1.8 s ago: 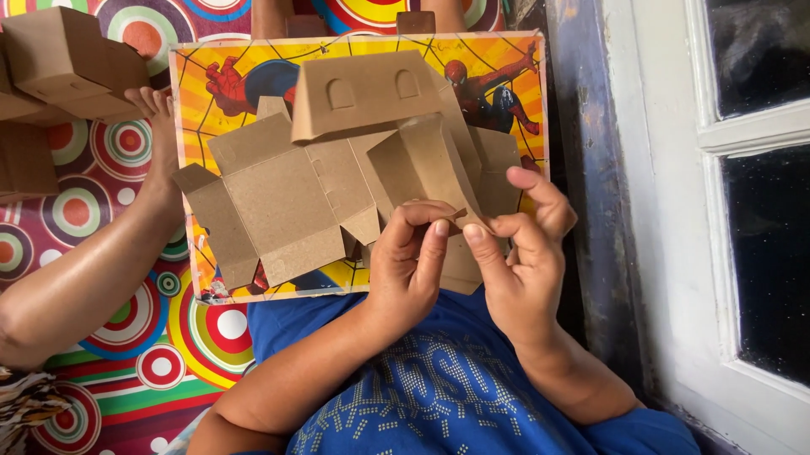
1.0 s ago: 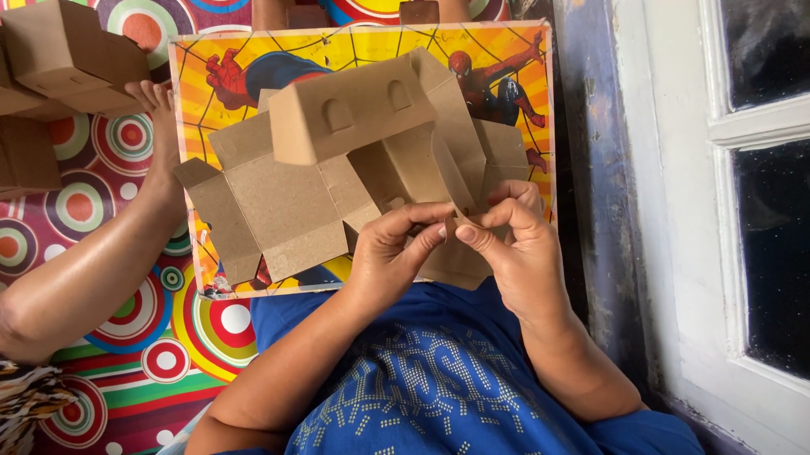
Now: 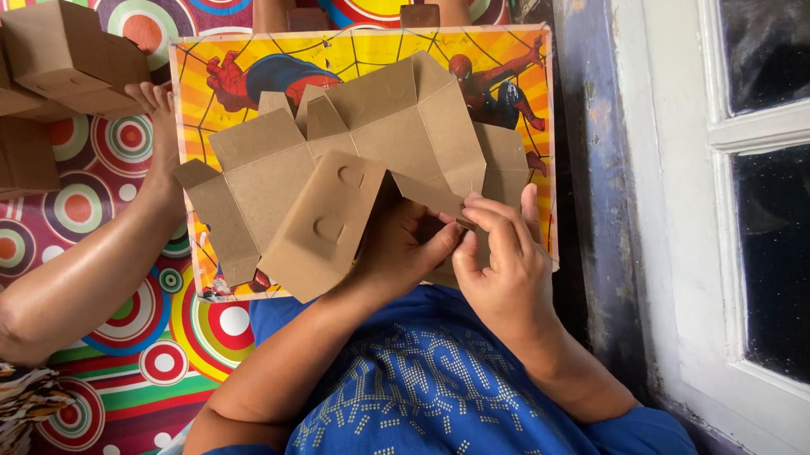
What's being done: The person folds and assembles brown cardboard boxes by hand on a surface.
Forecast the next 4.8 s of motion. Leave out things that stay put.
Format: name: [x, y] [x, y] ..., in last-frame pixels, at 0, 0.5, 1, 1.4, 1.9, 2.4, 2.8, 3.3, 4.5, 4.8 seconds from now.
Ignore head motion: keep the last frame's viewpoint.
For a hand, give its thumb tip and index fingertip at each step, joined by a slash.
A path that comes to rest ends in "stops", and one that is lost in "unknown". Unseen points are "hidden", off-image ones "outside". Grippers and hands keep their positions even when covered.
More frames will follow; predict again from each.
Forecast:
brown cardboard clamshell box: [367, 215] [366, 204] [364, 214] [365, 204] [364, 228] [353, 214] [356, 221] [385, 206] [365, 258] [384, 242]
left hand: [462, 235]/[458, 233] [462, 231]/[454, 218] [477, 224]/[469, 209] [471, 229]/[463, 213] [460, 229]/[460, 237] [455, 228]/[449, 230] [442, 218]/[445, 219] [266, 271]/[247, 250] [300, 307]/[299, 195] [309, 245]/[355, 217]
right hand: [470, 229]/[466, 213] [470, 218]/[472, 220] [469, 213]/[469, 213] [468, 223]/[473, 223] [467, 224]/[469, 217] [464, 230]/[464, 213] [457, 217]/[457, 219] [471, 202]/[469, 199] [481, 276]/[497, 170] [432, 334]/[466, 185]

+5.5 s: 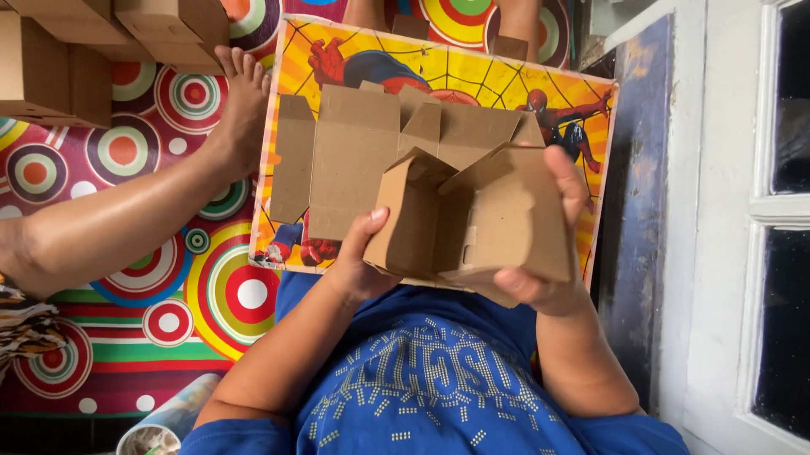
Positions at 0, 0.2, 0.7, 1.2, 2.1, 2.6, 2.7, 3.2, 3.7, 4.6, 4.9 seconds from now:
brown cardboard clamshell box: [466, 221] [470, 216] [452, 235] [451, 245] [431, 263] [433, 260] [434, 260] [435, 255] [429, 227] [442, 225] [470, 188]
left hand: [381, 213]/[426, 210] [376, 201]/[426, 203] [419, 243]/[433, 183] [419, 263]/[436, 183] [419, 251]/[435, 203] [421, 278]/[435, 195] [421, 280]/[435, 196] [430, 277]/[431, 190] [422, 229]/[415, 178] [425, 273]/[397, 155] [382, 216]/[383, 136]
right hand: [492, 285]/[557, 156] [520, 253]/[573, 145] [443, 291]/[480, 191] [438, 306]/[468, 228] [426, 322]/[422, 250] [428, 314]/[429, 256] [431, 313]/[429, 257] [435, 300]/[431, 261] [437, 263]/[450, 196] [464, 256]/[489, 191] [471, 226]/[500, 209]

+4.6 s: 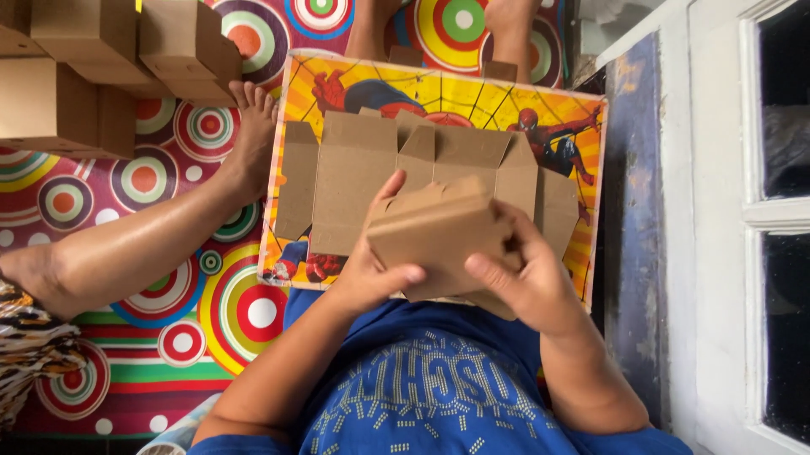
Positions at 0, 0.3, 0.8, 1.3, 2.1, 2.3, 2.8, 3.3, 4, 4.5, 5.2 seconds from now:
brown cardboard clamshell box: [440, 238] [464, 201] [442, 184] [413, 205] [172, 19] [170, 25] [157, 14] [169, 45] stops
flat brown cardboard box blank: [415, 167] [415, 167] [415, 167] [415, 167] [415, 167] [415, 167] [415, 167] [397, 194] [419, 181] [422, 179] [456, 150]
left hand: [423, 283]/[395, 172] [379, 228]/[382, 156] [401, 229]/[366, 155] [392, 227]/[385, 181] [171, 35]/[170, 11] [183, 75]/[157, 12] [198, 32]/[123, 6] [403, 274]/[396, 223] [417, 262]/[416, 239] [418, 255]/[412, 233] [412, 223]/[423, 214]
right hand: [462, 267]/[485, 204] [467, 237]/[490, 219] [448, 249]/[494, 188] [445, 258]/[477, 194] [491, 213]/[512, 160] [495, 216]/[515, 160] [500, 214]/[509, 176] [514, 226]/[541, 195] [521, 222]/[539, 196] [517, 229]/[527, 202] [569, 289]/[576, 227]

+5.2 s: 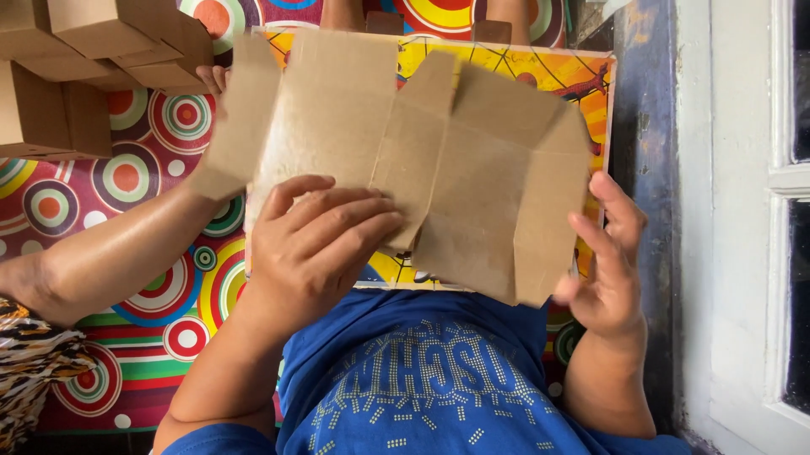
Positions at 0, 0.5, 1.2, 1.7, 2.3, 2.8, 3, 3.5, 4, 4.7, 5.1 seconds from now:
flat brown cardboard box blank: [408, 164] [412, 187] [405, 172] [407, 180] [407, 170] [393, 173] [396, 172] [402, 174] [399, 172] [408, 188] [409, 203]
left hand: [385, 230]/[398, 217] [431, 291]/[451, 238] [441, 204]/[448, 211] [448, 253]/[449, 242] [449, 224]/[447, 196] [435, 238]/[440, 181] [447, 234]/[441, 200] [461, 222]/[461, 219] [453, 220]/[461, 219] [458, 252]/[460, 256] [464, 280]/[464, 282]
right hand: [566, 286]/[573, 216] [506, 239]/[505, 241] [490, 261]/[489, 219] [488, 252]/[492, 229] [489, 246]/[472, 233] [467, 261]/[467, 230] [498, 245]/[515, 242] [483, 235]/[489, 231] [523, 229]/[533, 229] [492, 271]/[488, 236] [533, 209]/[532, 207]

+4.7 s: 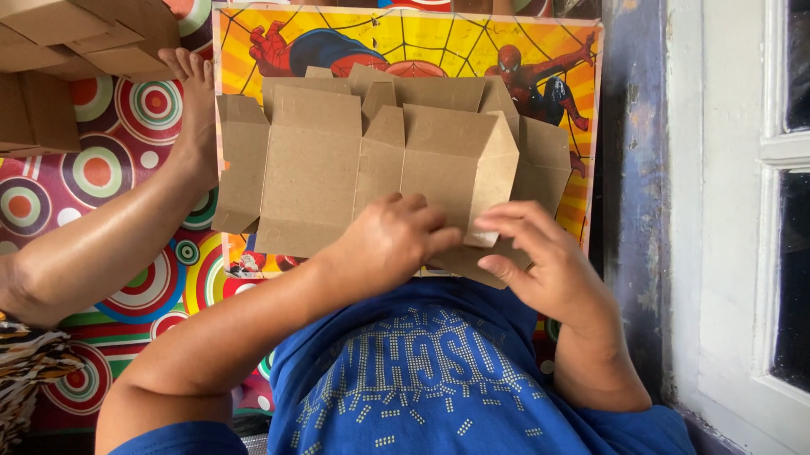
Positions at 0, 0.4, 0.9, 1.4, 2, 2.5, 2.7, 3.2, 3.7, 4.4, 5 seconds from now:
flat brown cardboard box blank: [377, 174] [391, 185] [386, 162] [352, 162] [373, 198] [353, 187] [374, 186] [381, 149] [406, 116] [409, 134] [415, 142]
left hand: [443, 237]/[445, 241] [450, 266]/[450, 267] [466, 197]/[457, 248] [444, 221]/[459, 259] [465, 232]/[473, 272] [420, 224]/[445, 219] [445, 226]/[452, 262] [438, 205]/[461, 229] [471, 225]/[474, 242] [467, 233]/[465, 199] [476, 229]/[462, 189]
right hand: [478, 256]/[473, 220] [520, 189]/[519, 187] [492, 234]/[480, 226] [478, 252]/[471, 253] [478, 266]/[482, 243] [495, 256]/[486, 249] [502, 246]/[484, 242] [509, 266]/[501, 274] [470, 286]/[482, 267] [509, 210]/[506, 225] [493, 227]/[502, 228]

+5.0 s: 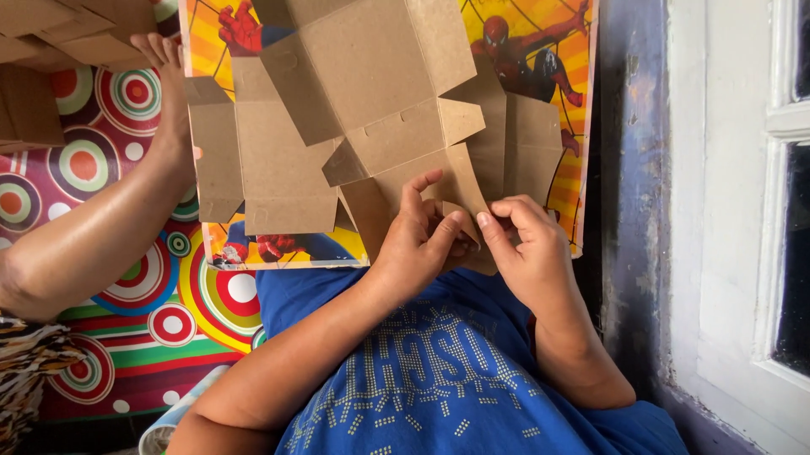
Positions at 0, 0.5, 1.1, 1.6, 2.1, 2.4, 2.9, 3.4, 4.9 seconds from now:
flat brown cardboard box blank: [395, 126] [402, 139] [387, 144] [357, 147] [358, 148] [355, 147] [354, 142] [372, 136] [379, 142]
left hand: [461, 216]/[446, 174] [471, 278]/[470, 243] [448, 266]/[438, 220] [455, 258]/[452, 238] [453, 245]/[458, 262] [460, 257]/[456, 255] [460, 247]/[454, 245] stops
right hand: [479, 213]/[489, 215] [473, 247]/[482, 259] [472, 252]/[474, 265] [472, 243]/[478, 257] [469, 240]/[475, 250] [471, 237]/[475, 246] [475, 236]/[479, 243] [478, 235]/[486, 244] [478, 239]/[491, 254]

